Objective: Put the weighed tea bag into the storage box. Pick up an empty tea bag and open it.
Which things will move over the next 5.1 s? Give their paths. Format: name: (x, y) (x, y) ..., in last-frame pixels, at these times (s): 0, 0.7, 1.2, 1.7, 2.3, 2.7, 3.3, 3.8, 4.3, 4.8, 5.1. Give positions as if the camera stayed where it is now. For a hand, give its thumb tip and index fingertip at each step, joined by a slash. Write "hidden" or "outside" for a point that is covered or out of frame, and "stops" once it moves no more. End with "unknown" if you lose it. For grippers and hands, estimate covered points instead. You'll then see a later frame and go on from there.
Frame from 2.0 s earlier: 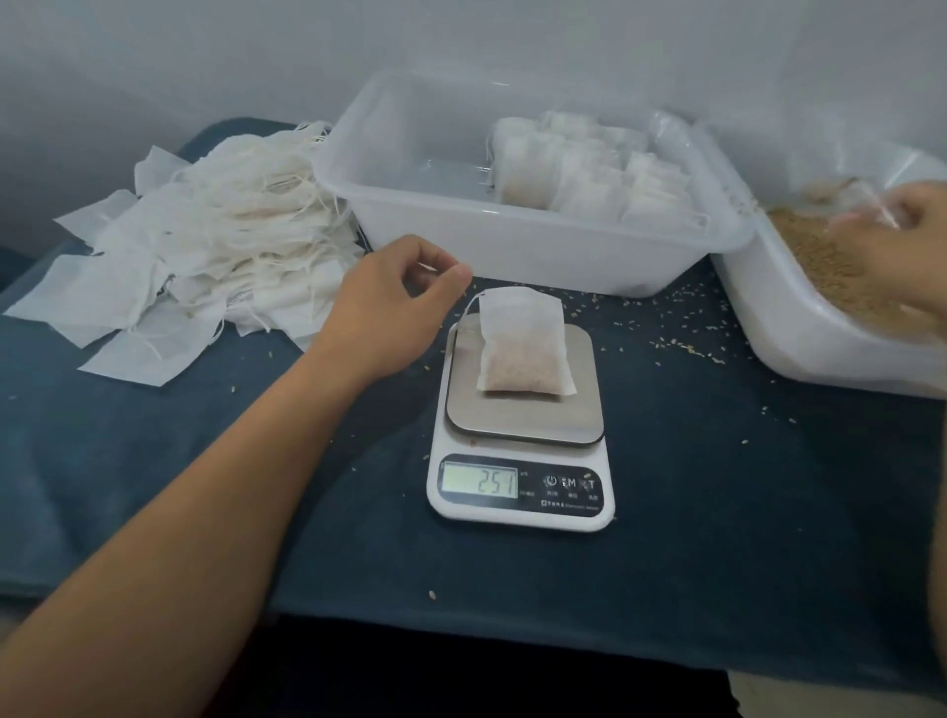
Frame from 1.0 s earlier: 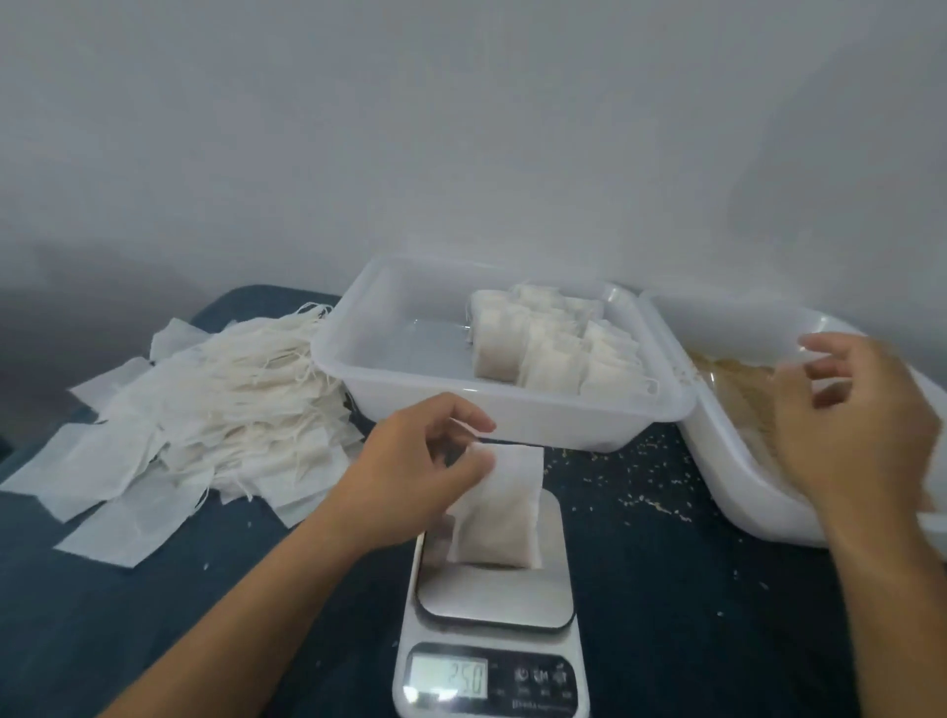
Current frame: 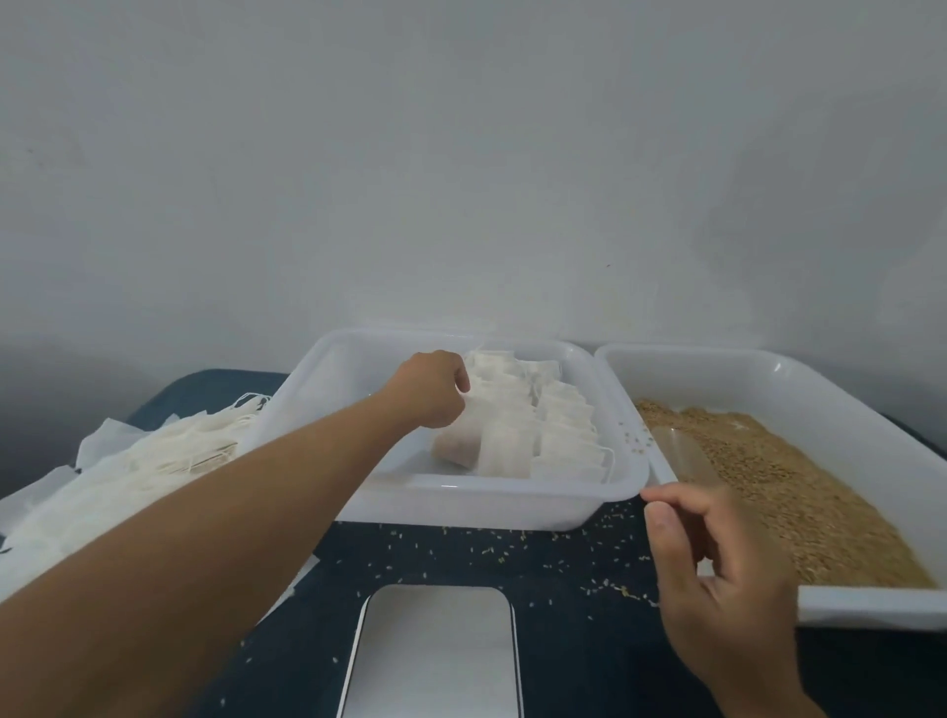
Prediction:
white filled tea bag: (463, 429) (445, 422) stops
white drawstring tea bag: hidden hidden hidden hidden (227, 576) (482, 601) (479, 565) (429, 522) (446, 536) stops
left hand: (448, 395)/(463, 389) (370, 358)/(368, 345) (102, 563)/(110, 534) (215, 626)/(215, 589) (238, 575)/(227, 596) (469, 566)/(469, 547) (457, 560)/(434, 592) (416, 519)/(434, 503) (430, 529)/(443, 522) (431, 534)/(443, 541) (431, 539)/(446, 543)
right hand: (657, 507)/(644, 494) (600, 542)/(587, 512) (514, 580)/(506, 568) (503, 597)/(485, 577) (501, 599)/(484, 581) (516, 559)/(491, 525) (506, 582)/(496, 558) (472, 609)/(459, 576) (475, 605)/(466, 600) (484, 610)/(466, 603) (479, 591)/(470, 604)

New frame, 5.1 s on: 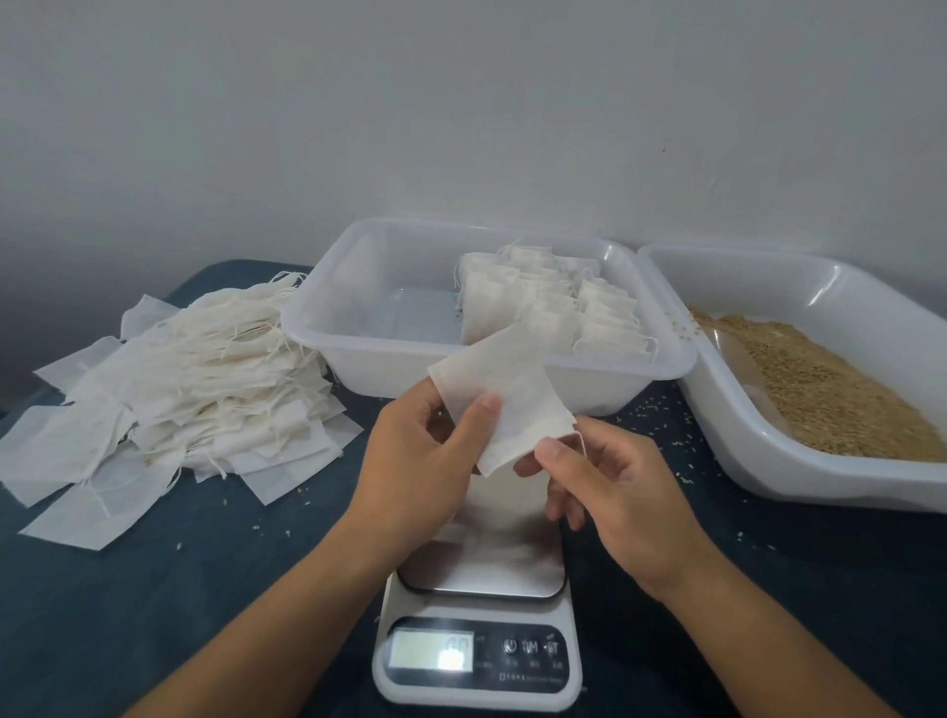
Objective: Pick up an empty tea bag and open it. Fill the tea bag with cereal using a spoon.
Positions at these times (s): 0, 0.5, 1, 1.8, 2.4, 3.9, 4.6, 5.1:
white drawstring tea bag: (503, 397) (530, 402) (546, 424) (504, 422) (505, 457) (490, 437) (480, 425) (487, 424)
clear plastic scoop: (741, 366) (741, 366) (741, 366) (741, 366) (741, 366) (741, 366) (767, 364) (758, 353)
left hand: (487, 393)/(501, 398) (526, 435)/(515, 403) (531, 439)/(539, 445) (487, 415)/(480, 427) (542, 457)/(537, 421) (524, 462)/(519, 427) (519, 454)/(520, 407) (520, 453)/(515, 413)
right hand: (534, 440)/(522, 455) (545, 431)/(541, 465) (544, 435)/(538, 464) (535, 455)/(552, 443) (526, 474)/(529, 477) (765, 381)/(787, 371) (772, 365)/(819, 401) (786, 353)/(832, 370)

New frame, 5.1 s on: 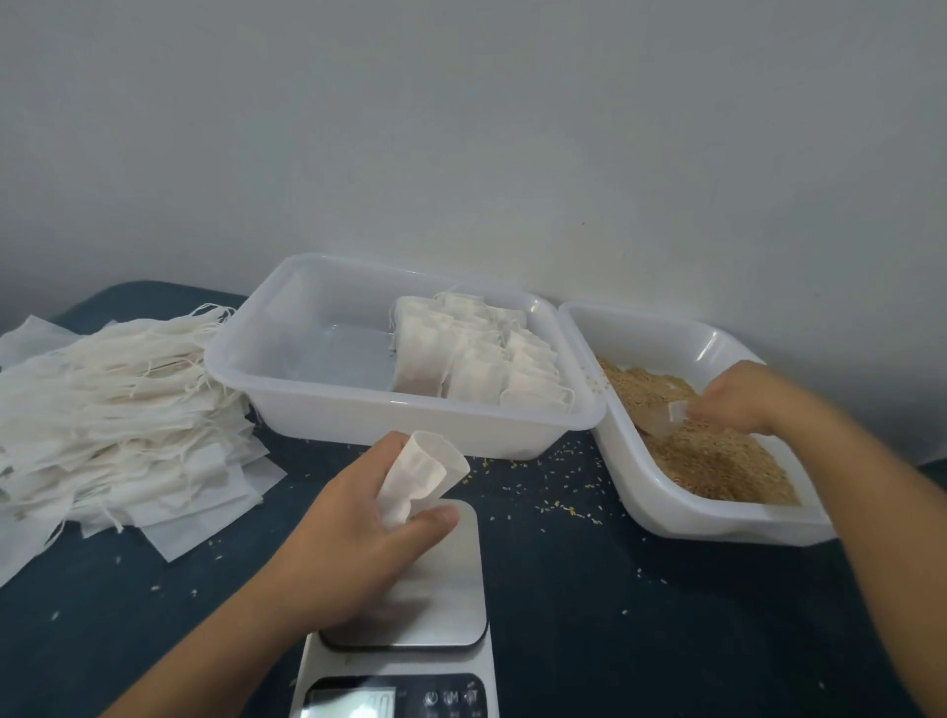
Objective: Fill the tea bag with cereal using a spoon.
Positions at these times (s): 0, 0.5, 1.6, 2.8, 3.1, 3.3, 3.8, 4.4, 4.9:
white drawstring tea bag: (420, 477) (413, 471) (398, 463) (410, 480) (409, 478) (405, 476) (391, 464) (383, 480) (409, 510)
clear plastic scoop: (654, 413) (680, 424) (404, 487) (292, 533) (289, 522) (292, 525) (420, 467) (425, 357) (424, 348)
left hand: (450, 507)/(447, 465) (446, 500)/(430, 469) (414, 480)/(403, 467) (436, 492)/(423, 475) (434, 491)/(421, 472) (436, 489)/(421, 474) (430, 475)/(415, 473) (421, 474)/(435, 469) (449, 496)/(478, 476)
right hand: (677, 409)/(711, 425) (705, 418)/(762, 457) (613, 471)/(587, 452) (577, 428)/(580, 414) (570, 423)/(576, 409) (594, 422)/(581, 406) (608, 461)/(595, 433) (472, 476)/(492, 466) (441, 473)/(478, 478)

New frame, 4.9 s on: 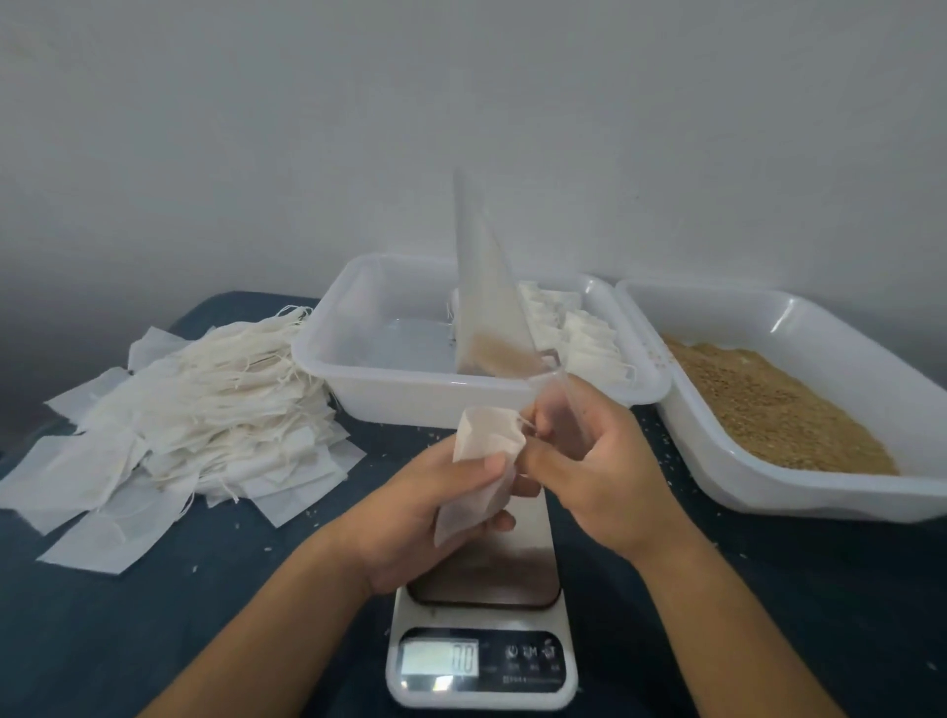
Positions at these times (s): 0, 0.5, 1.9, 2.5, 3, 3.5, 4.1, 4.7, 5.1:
white drawstring tea bag: (481, 474) (508, 449) (444, 413) (458, 417) (455, 423) (453, 421) (471, 416) (515, 454) (492, 524)
clear plastic scoop: (493, 308) (543, 296) (564, 379) (558, 377) (552, 375) (556, 380) (509, 313) (543, 307) (481, 368)
left hand: (518, 458)/(544, 444) (492, 422)/(505, 429) (452, 426)/(441, 430) (461, 438)/(446, 452) (461, 438)/(447, 449) (463, 434)/(438, 453) (487, 442)/(491, 423) (494, 441)/(489, 451) (485, 500)/(481, 490)
right hand: (508, 441)/(544, 443) (536, 426)/(572, 433) (678, 385)/(653, 351) (665, 370)/(641, 330) (659, 343)/(642, 312) (652, 400)/(633, 361) (522, 422)/(547, 421) (534, 429)/(580, 448) (515, 482)/(555, 488)

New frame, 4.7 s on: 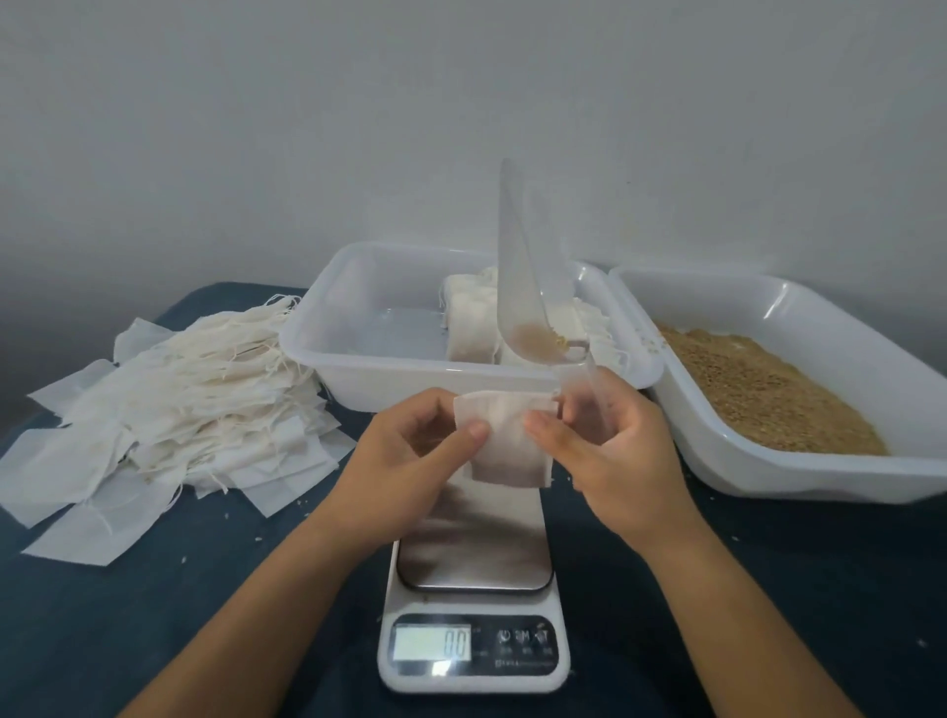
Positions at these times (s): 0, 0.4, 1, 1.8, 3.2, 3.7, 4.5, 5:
white drawstring tea bag: (506, 438) (484, 510) (472, 509) (472, 509) (488, 498) (489, 442) (449, 394) (453, 405)
clear plastic scoop: (533, 289) (472, 352) (522, 319) (534, 308) (464, 327) (440, 258) (564, 352) (545, 348)
left hand: (484, 425)/(480, 436) (477, 486)/(473, 476) (406, 397)/(402, 394) (417, 407)/(409, 424) (487, 461)/(476, 421) (496, 484)/(494, 450) (453, 423)/(440, 421) (456, 430)/(443, 430)
right hand: (525, 413)/(571, 431) (506, 467)/(547, 472) (532, 415)/(551, 425) (545, 407)/(562, 420) (497, 445)/(522, 448) (497, 397)/(520, 392) (665, 371)/(654, 336) (649, 316)/(620, 293)

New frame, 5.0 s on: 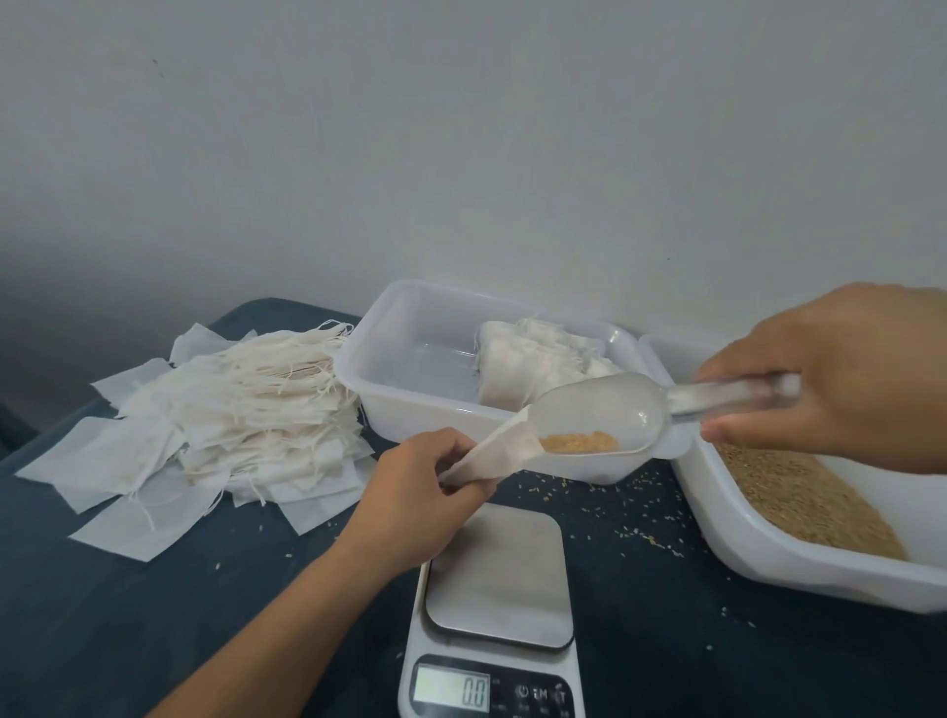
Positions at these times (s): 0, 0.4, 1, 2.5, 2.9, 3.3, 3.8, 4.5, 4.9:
white drawstring tea bag: (493, 452) (496, 450) (518, 459) (510, 532) (510, 532) (510, 532) (512, 534) (536, 378) (526, 382)
clear plastic scoop: (604, 417) (621, 392) (578, 327) (567, 373) (606, 366) (606, 360) (630, 350) (670, 341) (675, 338)
left hand: (494, 477)/(482, 475) (499, 473)/(483, 472) (526, 504)/(533, 480) (452, 448)/(446, 457) (445, 439)/(442, 448) (477, 455)/(471, 461) (506, 481)/(512, 467) (535, 334)/(540, 338) (524, 354)/(526, 360)
right hand: (713, 407)/(676, 376) (723, 414)/(724, 379) (547, 450)/(574, 461) (573, 463)/(591, 479) (606, 443)/(614, 447) (613, 439)/(620, 436) (630, 439)/(636, 433) (666, 438)/(661, 431) (671, 437)/(666, 433)

